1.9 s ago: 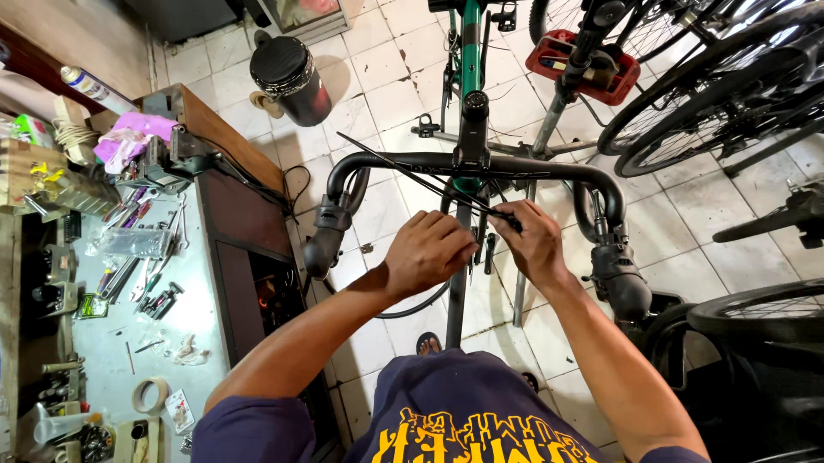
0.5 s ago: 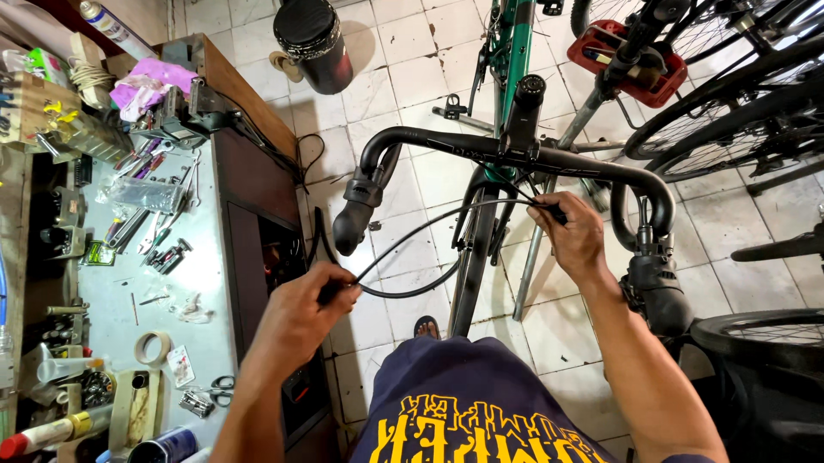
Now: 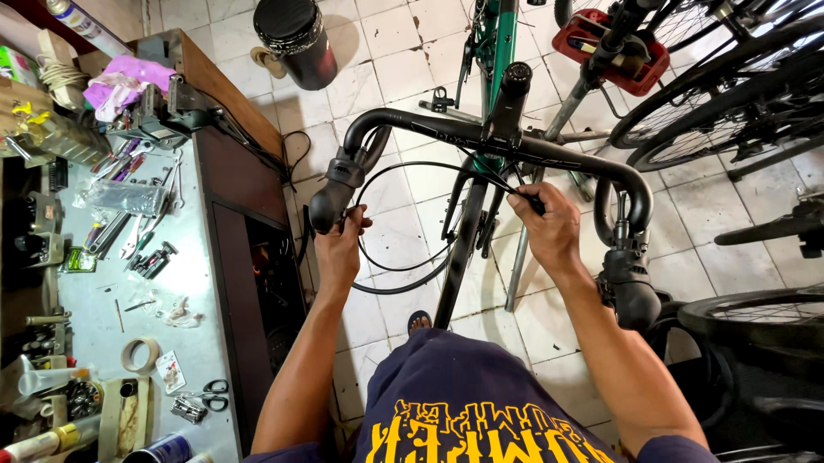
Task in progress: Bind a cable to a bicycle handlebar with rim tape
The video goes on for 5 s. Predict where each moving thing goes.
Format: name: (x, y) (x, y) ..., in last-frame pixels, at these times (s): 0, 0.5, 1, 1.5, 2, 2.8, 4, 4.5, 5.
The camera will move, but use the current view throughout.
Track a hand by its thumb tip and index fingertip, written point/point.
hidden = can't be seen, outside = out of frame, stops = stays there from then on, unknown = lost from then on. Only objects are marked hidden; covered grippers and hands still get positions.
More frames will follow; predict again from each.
black cable housing: (409, 163) (418, 169) (430, 167) (441, 160) (436, 163) (436, 162) (551, 237) (545, 235) (536, 237)
small black tool: (534, 203) (540, 206) (540, 205) (558, 223) (553, 211) (535, 240) (634, 326) (697, 287) (733, 170)
black drop handlebar: (500, 140) (500, 140) (500, 140) (500, 140) (500, 140) (500, 140) (623, 210) (592, 209) (575, 216)
left hand: (355, 211)/(363, 206) (412, 254)/(406, 255) (515, 181)/(519, 182) (513, 176)/(518, 178) (517, 179)/(520, 178) (514, 177)/(517, 181) (632, 235)/(642, 238) (603, 243)/(608, 244) (589, 248)/(588, 238)
right hand: (513, 196)/(518, 194) (516, 196)/(523, 195) (520, 197)/(526, 191) (535, 211)/(541, 207) (532, 199)/(534, 194) (524, 237)/(530, 234) (619, 325)/(615, 314) (683, 286)/(682, 284) (723, 170)/(717, 174)

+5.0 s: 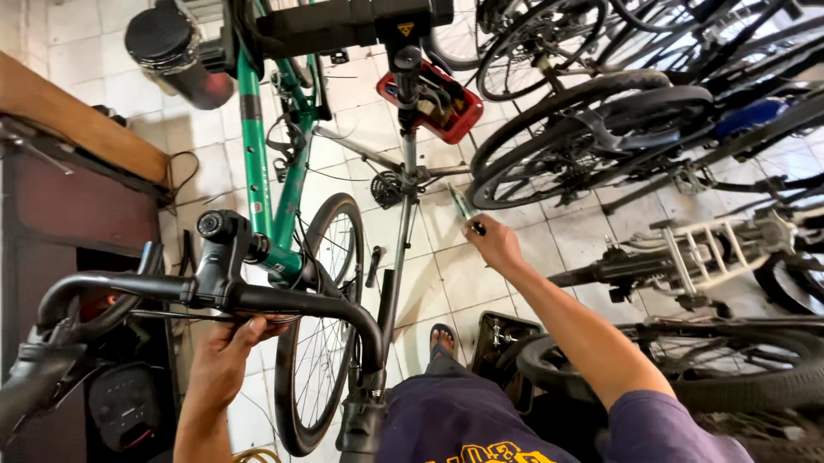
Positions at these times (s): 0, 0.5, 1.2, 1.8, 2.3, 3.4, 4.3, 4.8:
black cable housing: (174, 315) hidden hidden hidden hidden (164, 331) (167, 328) (172, 328)
black rim tape roll: hidden hidden hidden hidden hidden (322, 355) (303, 351) (295, 350)
small black tool: (478, 228) (458, 122) hidden hidden hidden hidden hidden hidden
black drop handlebar: (216, 293) (224, 316) (223, 355) (230, 329) (236, 305) (234, 288) stops
left hand: (257, 321)/(269, 307) (268, 338)/(275, 330) (270, 376)/(274, 372) (276, 347)/(284, 349) (282, 326)/(286, 315) (265, 319)/(277, 313) (262, 331)/(274, 327) (273, 338)/(285, 332)
right hand: (465, 228)/(468, 230) (451, 122)/(455, 120) (441, 82)/(441, 82) (401, 104)/(431, 107) (400, 131)/(425, 136) (322, 321)/(321, 310) (297, 326)/(299, 318) (291, 332)/(296, 324)

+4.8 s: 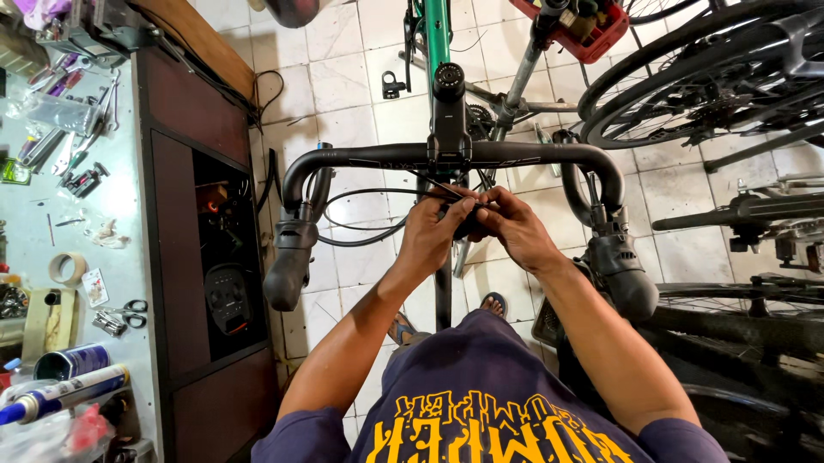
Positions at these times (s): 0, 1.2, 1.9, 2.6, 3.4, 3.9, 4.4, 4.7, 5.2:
black cable housing: (373, 189) (381, 193) (377, 202) (385, 218) (403, 255) (398, 242) (399, 243) (391, 250) (390, 255)
black rim tape roll: (475, 228) (470, 221) (473, 222) (477, 225) hidden hidden (460, 222) (456, 231) (465, 225)
left hand: (484, 202)/(489, 201) (476, 198)/(480, 198) (475, 204)/(480, 198) (479, 210)/(479, 198) (492, 210)/(485, 205) (487, 211)/(478, 214) (480, 211)/(476, 207) (468, 233)/(461, 215) (419, 297)/(418, 285)
right hand: (475, 210)/(478, 203) (488, 209)/(486, 212) (482, 211)/(477, 214) (492, 214)/(480, 208) (485, 210)/(481, 215) (480, 208)/(475, 200) (482, 208)/(479, 197) (487, 209)/(486, 186) (464, 238)/(469, 221)

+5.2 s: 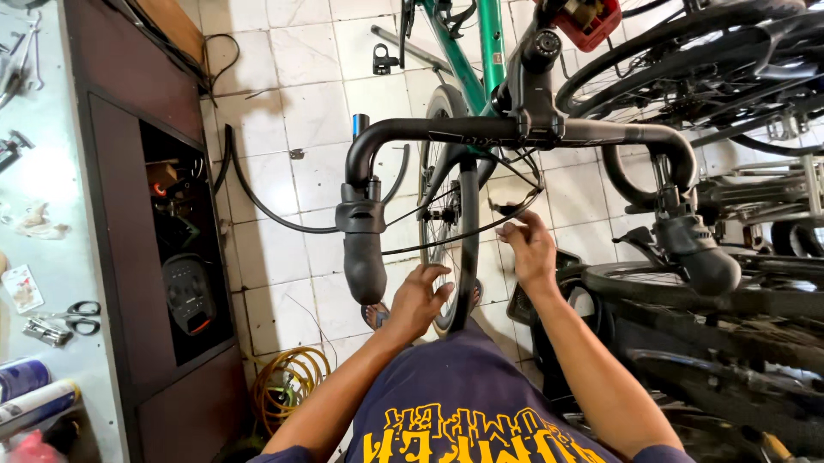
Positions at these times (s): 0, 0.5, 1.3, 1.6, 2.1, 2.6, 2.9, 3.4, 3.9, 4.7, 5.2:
black cable housing: (438, 242) (432, 241) (497, 221) (480, 216) (468, 211) (441, 232) stops
black rim tape roll: (506, 210) (511, 217) (517, 221) (526, 224) (520, 204) (513, 208) stops
left hand: (452, 285)/(448, 272) (501, 238)/(495, 198) (538, 212)/(542, 197) (554, 212)/(540, 190) (550, 195)/(536, 192) (473, 254)/(458, 238) (400, 337)/(392, 333) (301, 336)/(305, 336) (242, 334)/(246, 334) (92, 320)/(74, 315) (88, 321)/(85, 314)
right hand: (506, 223)/(509, 205) (529, 205)/(524, 203) (532, 213)/(524, 209) (530, 215)/(521, 211) (534, 220)/(524, 215) (504, 248)/(498, 243) (501, 312)/(502, 314) (451, 382)/(461, 380) (365, 301)/(369, 300) (347, 314)/(359, 313) (346, 318)/(353, 318)

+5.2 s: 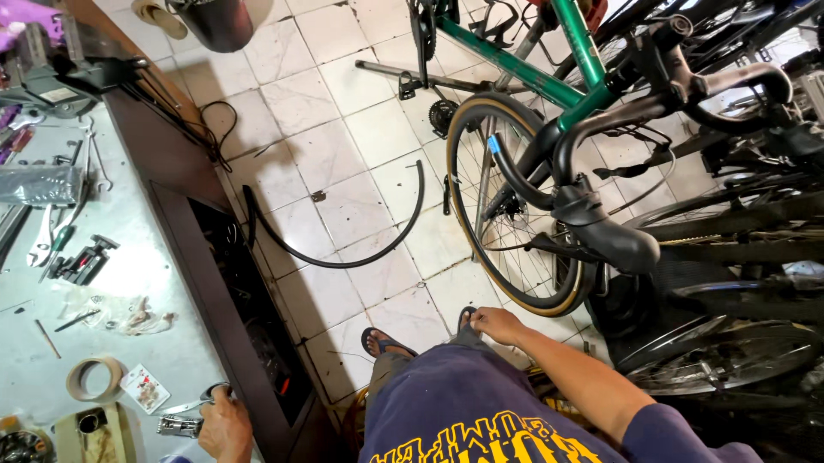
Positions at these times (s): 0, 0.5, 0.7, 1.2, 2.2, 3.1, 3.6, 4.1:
black cable housing: (631, 202) (631, 202) (631, 202) (631, 202) (613, 205) (624, 205) (620, 205) (610, 211)
black rim tape roll: (631, 170) (631, 170) (631, 170) (631, 170) (626, 177) (633, 183) (622, 189) (619, 176)
black-handled scissors: (206, 399) (251, 397) (412, 355) (528, 287) (620, 208) (586, 195) (573, 210) (582, 256)
left hand: (232, 399)/(225, 393) (288, 396)/(279, 396) (437, 363)/(427, 355) (562, 325)/(572, 320) (649, 162)/(644, 161) (656, 169)/(652, 173) (645, 178)/(639, 178) (642, 165)/(629, 162)
right hand: (471, 322)/(472, 323) (524, 313)/(521, 316) (538, 319)/(531, 324) (582, 298)/(565, 285) (672, 219)/(657, 193) (664, 198)/(653, 174) (644, 216)/(632, 198) (632, 266)/(619, 247)

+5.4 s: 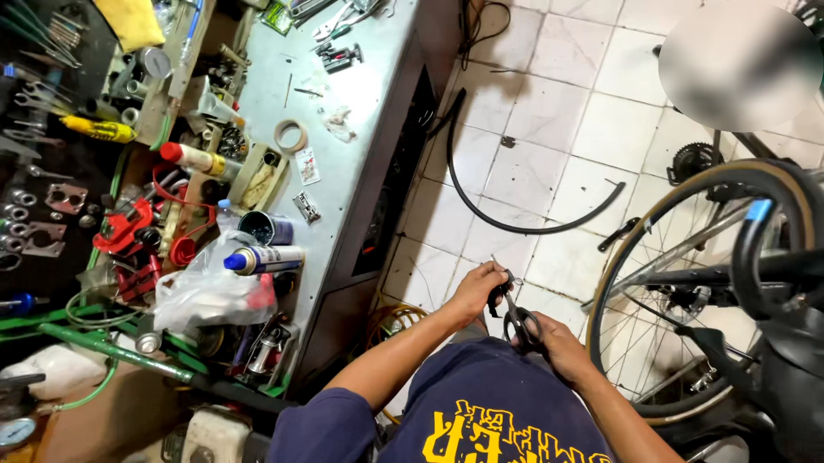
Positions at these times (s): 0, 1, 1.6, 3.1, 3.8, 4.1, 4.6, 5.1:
black cable housing: hidden hidden hidden (804, 360) (815, 352) (772, 363) outside outside
black rim tape roll: (497, 295) (324, 199) (507, 302) (809, 439) outside outside outside outside
black-handled scissors: (514, 315) (327, 175) stops
left hand: (504, 273)/(503, 278) (306, 187)/(308, 188) (505, 291)/(511, 290) (792, 372)/(802, 333) (685, 344)/(685, 320) (662, 388)/(657, 378) outside (791, 337)/(813, 314)
right hand: (530, 319)/(517, 325) (569, 342)/(567, 346) (517, 301)/(518, 288) (814, 437)/(810, 435) outside outside outside outside

